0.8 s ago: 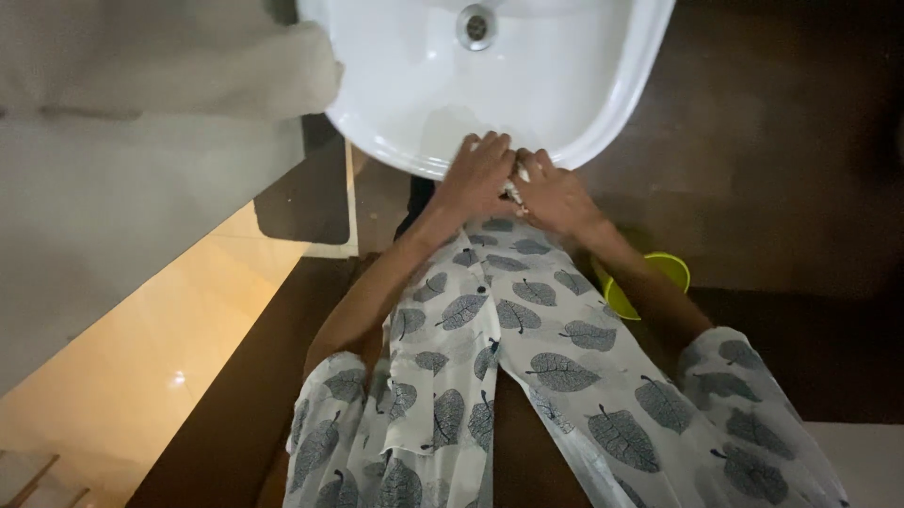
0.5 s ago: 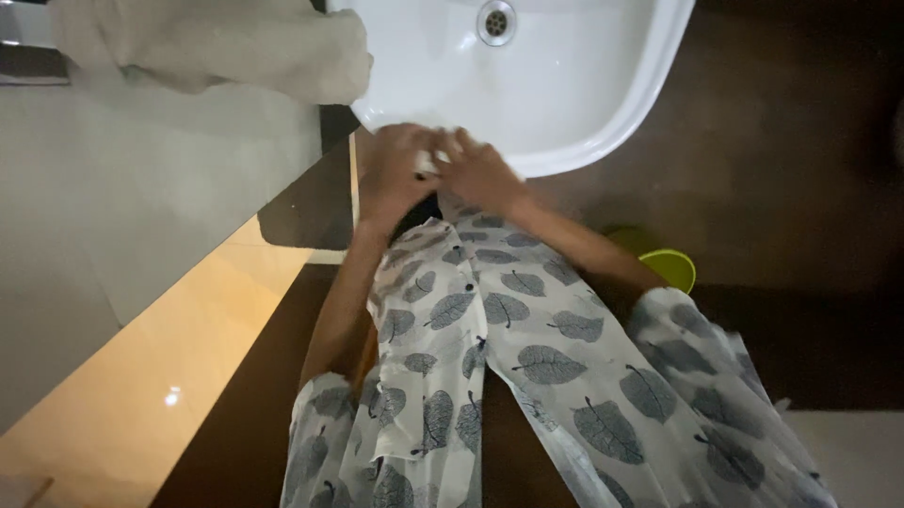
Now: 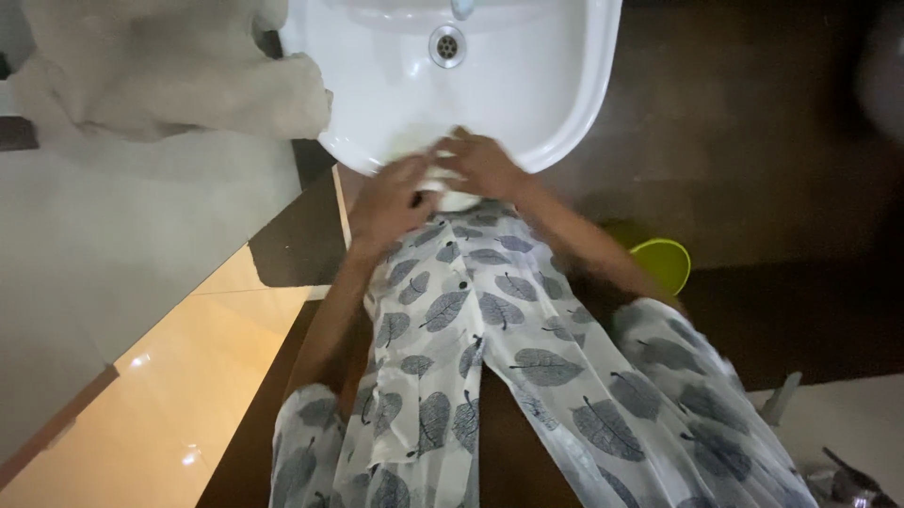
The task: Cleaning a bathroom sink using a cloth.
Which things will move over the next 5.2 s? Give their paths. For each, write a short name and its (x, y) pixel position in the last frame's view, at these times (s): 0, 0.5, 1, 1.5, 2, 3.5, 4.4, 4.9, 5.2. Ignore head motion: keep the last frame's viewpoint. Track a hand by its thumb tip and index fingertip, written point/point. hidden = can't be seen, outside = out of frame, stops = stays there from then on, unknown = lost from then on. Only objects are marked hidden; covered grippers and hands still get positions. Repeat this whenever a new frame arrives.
off-white cleaning cloth: (442, 179) (466, 189) (286, 21) (451, 156) (378, 78) (321, 51) (362, 119) outside (325, 40)
left hand: (440, 197)/(430, 154) (464, 164)/(447, 160) (264, 81)/(242, 22) (285, 78)/(260, 25) (380, 148)/(349, 116) (260, 96)/(247, 41) (299, 83)/(282, 54) (315, 80)/(297, 58) (333, 73)/(313, 46)
right hand: (441, 184)/(428, 156) (443, 182)/(433, 170) (315, 44)/(290, 8) (467, 162)/(453, 148) (378, 109)/(373, 83) (306, 111)/(294, 91) (347, 143)/(361, 126) outside (330, 86)/(309, 46)

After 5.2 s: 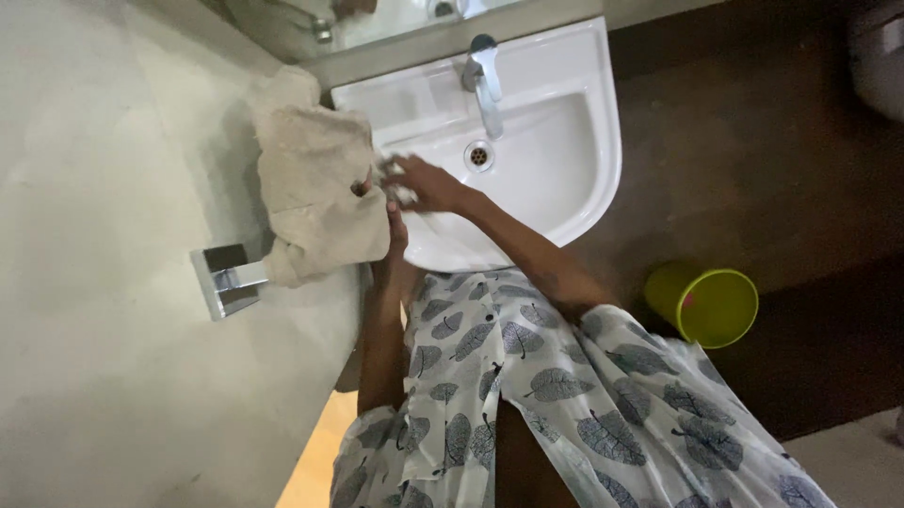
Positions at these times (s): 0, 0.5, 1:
off-white cleaning cloth: (394, 179) (577, 184) (607, 187)
left hand: (401, 200)/(385, 185) (496, 165)/(488, 162) (509, 82)/(503, 89)
right hand: (401, 211)/(383, 186) (585, 201)/(586, 179) (650, 166)/(629, 165)

